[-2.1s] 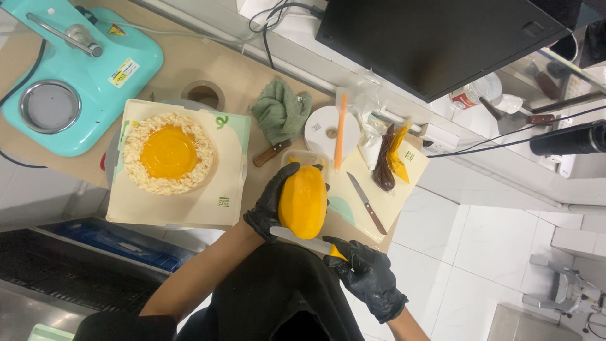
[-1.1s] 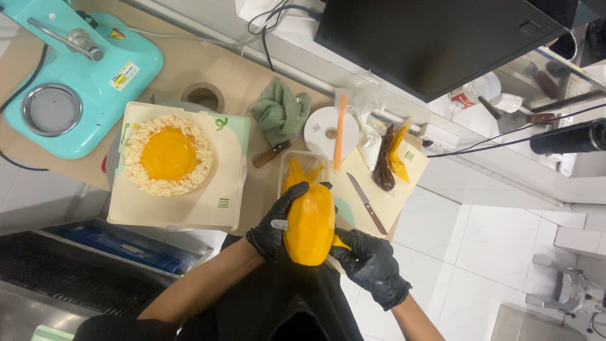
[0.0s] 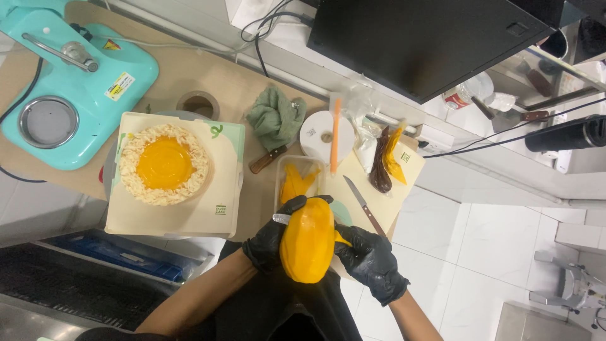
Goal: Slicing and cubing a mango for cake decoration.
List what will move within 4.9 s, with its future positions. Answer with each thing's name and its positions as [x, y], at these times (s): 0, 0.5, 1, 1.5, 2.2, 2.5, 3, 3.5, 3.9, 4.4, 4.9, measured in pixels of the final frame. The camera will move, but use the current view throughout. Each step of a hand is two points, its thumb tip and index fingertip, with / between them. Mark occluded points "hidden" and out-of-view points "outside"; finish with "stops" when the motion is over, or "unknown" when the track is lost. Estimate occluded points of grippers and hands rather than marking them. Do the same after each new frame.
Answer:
peeled mango with pit: [308, 241] [306, 243] [305, 238] [304, 255] [290, 239] [287, 242] [286, 245] [273, 194] [342, 177] [347, 195] [342, 188]
peeled mango cheek: hidden hidden hidden hidden [312, 226] [311, 224] [333, 236] [363, 254] [395, 276] [384, 275] [342, 258]
yellow-handled knife: [334, 236] [335, 234] [339, 224] [327, 205] [320, 198] [324, 193] [338, 193] [382, 220] [420, 249] [411, 252] [352, 242]
left hand: [304, 195]/[325, 195] [274, 192]/[290, 190] [275, 195]/[290, 191] [300, 194]/[316, 186] [296, 208]/[316, 200] [291, 211]/[310, 203] [282, 220]/[307, 214] [264, 173]/[281, 171] [342, 165]/[346, 160] [346, 189]/[341, 170] [352, 239]/[375, 248]
right hand: [334, 248]/[334, 228] [335, 246]/[337, 224] [339, 237]/[342, 216] [345, 249]/[345, 217] [304, 246]/[320, 200] [316, 241]/[318, 207] [348, 220]/[322, 210] [384, 247]/[358, 238] [419, 276]/[393, 257] [404, 272]/[386, 256] [352, 268]/[353, 237]

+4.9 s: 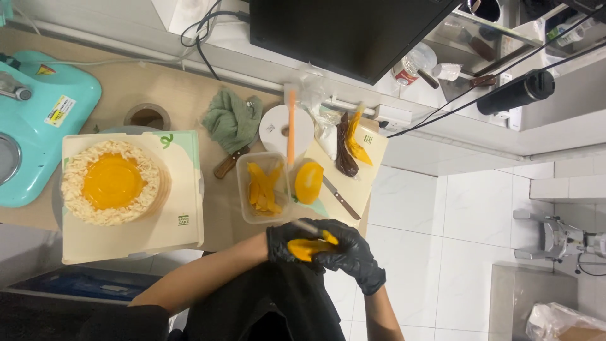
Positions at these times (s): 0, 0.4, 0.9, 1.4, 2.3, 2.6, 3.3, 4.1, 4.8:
peeled mango cheek: [309, 249] [271, 203] [258, 183] [263, 202] [266, 231] [267, 234] [247, 218] [223, 226] [232, 204]
yellow-handled knife: [315, 231] [339, 204] [285, 223] [278, 217] [266, 192] [271, 181] [277, 171] [263, 173] [269, 225]
left hand: [317, 229]/[342, 234] [266, 181]/[281, 178] [238, 162]/[247, 148] [248, 176]/[267, 172] [259, 198]/[277, 197] [262, 199]/[290, 207] [244, 192]/[259, 184] [211, 203]/[224, 192] [209, 177]/[232, 171]
right hand: [317, 257]/[316, 227] [333, 231]/[337, 213] [297, 245]/[287, 233] [291, 238]/[289, 218] [305, 223]/[294, 202] [305, 211]/[296, 186] [278, 196]/[272, 193] [263, 192]/[270, 179] [282, 242]/[271, 224]

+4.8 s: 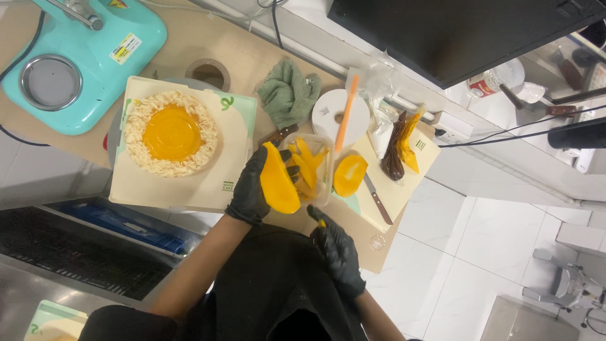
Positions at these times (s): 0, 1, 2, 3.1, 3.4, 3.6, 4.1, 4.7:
peeled mango cheek: [278, 181] [304, 184] [318, 209] [310, 217] [301, 192] [290, 186] [293, 184] [300, 155]
yellow-handled knife: [313, 210] [314, 220] [319, 177] [349, 155] [313, 157] [307, 151] [304, 152] [316, 202]
left hand: [262, 148]/[284, 147] [297, 150]/[317, 149] [309, 180]/[333, 172] [312, 186]/[330, 190] [296, 167]/[308, 164] [285, 163]/[295, 159] [286, 159]/[292, 157] [287, 122]/[303, 126]
right hand: [324, 231]/[314, 210] [326, 241]/[323, 222] [343, 212]/[352, 193] [358, 188]/[360, 164] [307, 184]/[314, 163] [309, 174]/[305, 165] [307, 171]/[313, 154] [326, 227]/[316, 217]

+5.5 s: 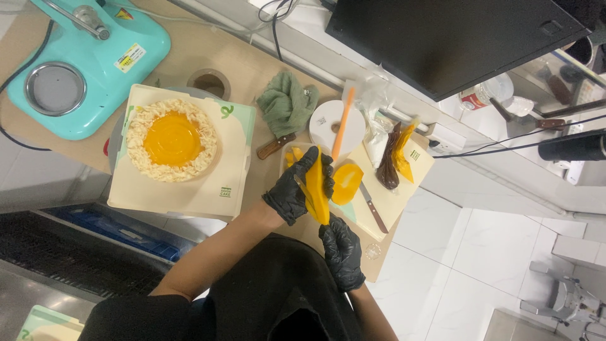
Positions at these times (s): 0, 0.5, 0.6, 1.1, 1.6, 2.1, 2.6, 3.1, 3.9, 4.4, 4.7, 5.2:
peeled mango cheek: [316, 189] [319, 195] [319, 196] [318, 185] [307, 180] [291, 187] [292, 190] [292, 182] stops
yellow-handled knife: [312, 201] [306, 178] [306, 173] [308, 188] [309, 203] [322, 195] [320, 193] [317, 183] [318, 191] [318, 192] stops
left hand: [313, 151]/[325, 160] [314, 155]/[331, 168] [312, 157]/[330, 169] [301, 157]/[325, 156] [301, 156]/[315, 154] [298, 172]/[309, 174] [298, 175]/[310, 179] [297, 167]/[310, 171] [301, 170]/[307, 176] [303, 171]/[309, 178] [298, 170]/[304, 176] [298, 169]/[310, 175]
right hand: [324, 230]/[324, 216] [328, 221]/[330, 204] [325, 220]/[328, 204] [324, 209]/[320, 202] [315, 228]/[313, 208] [340, 218]/[328, 213] [333, 215]/[330, 206] [320, 194]/[318, 183] [327, 211]/[324, 200] [321, 200]/[318, 190] [325, 206]/[320, 197] [321, 210]/[319, 195]

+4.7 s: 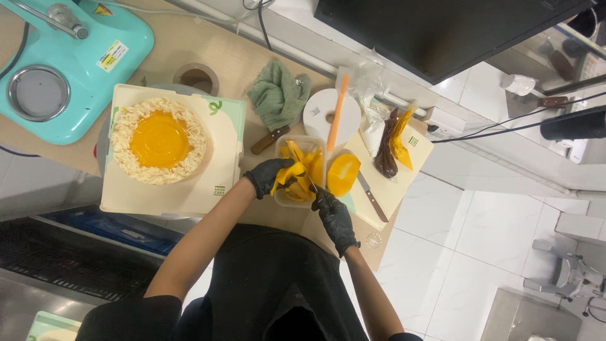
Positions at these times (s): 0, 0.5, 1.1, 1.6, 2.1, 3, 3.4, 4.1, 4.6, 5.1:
peeled mango cheek: [288, 175] [286, 178] [289, 186] [297, 186] [293, 182] [292, 190] [293, 189] [291, 192] [287, 193] [290, 185]
yellow-handled knife: [312, 185] [308, 184] [312, 178] [316, 170] [319, 173] [310, 162] [333, 164] [311, 175] [307, 173] [312, 170]
left hand: [292, 161]/[299, 166] [291, 161]/[304, 165] [296, 165]/[311, 172] [303, 163]/[317, 172] [303, 166]/[312, 166] [300, 170]/[312, 175] [302, 170]/[312, 177] [303, 172]/[312, 176] [300, 171]/[308, 178] [300, 168]/[306, 170]
right hand: [320, 197]/[315, 188] [316, 202]/[314, 186] [331, 199]/[323, 177] [334, 199]/[324, 173] [333, 195]/[327, 180] [314, 185]/[317, 167] [330, 187]/[338, 166] [324, 196]/[320, 172] [316, 190]/[314, 162] [321, 174]/[315, 165]

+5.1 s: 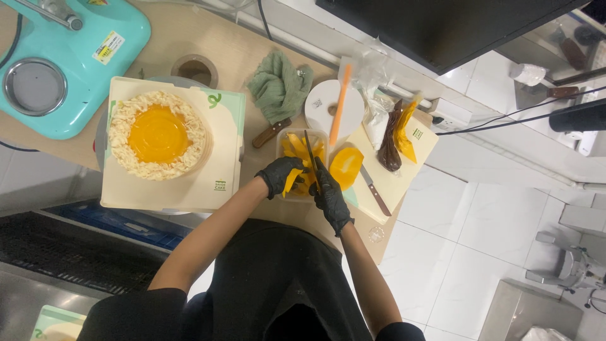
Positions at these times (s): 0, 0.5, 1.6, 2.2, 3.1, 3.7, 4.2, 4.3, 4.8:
peeled mango cheek: [292, 180] [291, 178] [283, 195] [295, 189] [291, 185] [289, 173] [290, 183] [290, 183] [289, 190]
yellow-handled knife: [313, 165] [312, 181] [309, 187] [313, 176] [312, 176] [316, 165] [313, 178] [312, 176] [310, 171]
left hand: [301, 163]/[307, 164] [298, 168]/[310, 163] [293, 175]/[310, 180] [304, 168]/[315, 168] [301, 165]/[310, 163] [295, 157]/[306, 152] [302, 168]/[316, 163] [303, 169]/[316, 163] [306, 174]/[317, 164]
right hand: [323, 169]/[316, 160] [322, 195]/[319, 169] [334, 214]/[325, 187] [331, 196]/[327, 173] [320, 187]/[315, 167] [325, 178]/[319, 163] [333, 204]/[331, 172] [335, 207]/[331, 171] [326, 195]/[327, 166]

